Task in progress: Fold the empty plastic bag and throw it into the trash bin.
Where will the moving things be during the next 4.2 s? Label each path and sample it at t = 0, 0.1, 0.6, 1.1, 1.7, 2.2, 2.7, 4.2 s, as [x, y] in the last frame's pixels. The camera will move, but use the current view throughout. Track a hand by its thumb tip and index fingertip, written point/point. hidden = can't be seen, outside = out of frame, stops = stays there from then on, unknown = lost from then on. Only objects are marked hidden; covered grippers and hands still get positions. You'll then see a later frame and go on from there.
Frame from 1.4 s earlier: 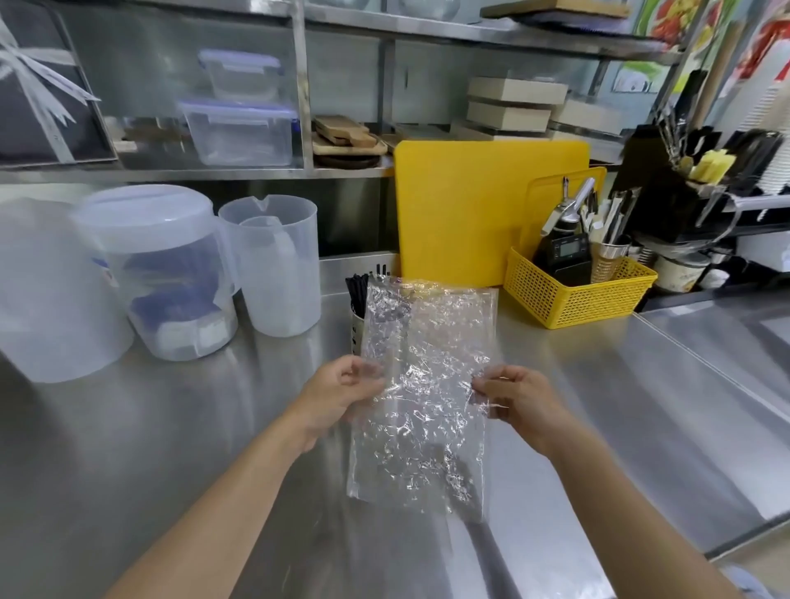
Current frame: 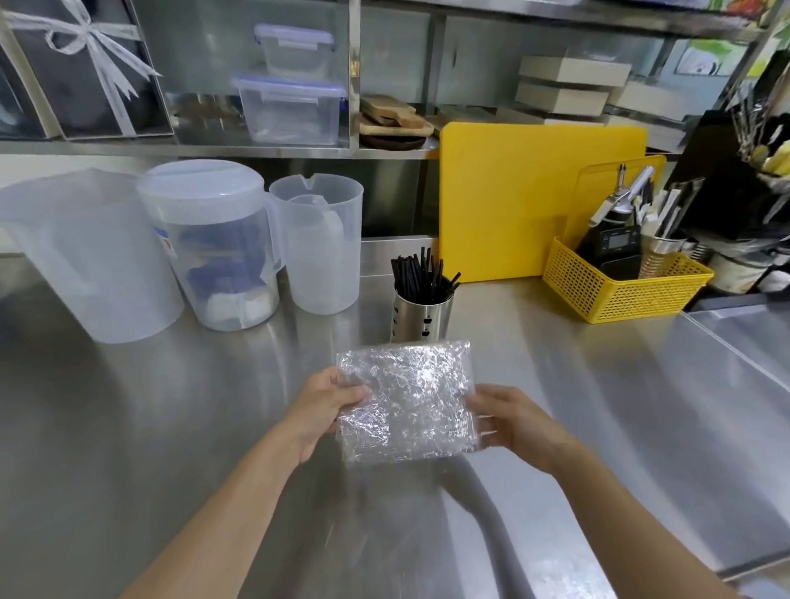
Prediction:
clear plastic bag: [407, 403] [407, 409] [399, 452] [441, 440] [685, 456] outside outside hidden
left hand: [372, 391]/[360, 383] [378, 397]/[353, 377] [348, 441]/[352, 433] [408, 442]/[399, 404] [640, 450]/[639, 450] outside outside outside
right hand: [458, 399]/[449, 409] [451, 414]/[450, 420] [449, 440]/[444, 431] [491, 464]/[485, 414] [735, 481]/[733, 453] outside outside outside

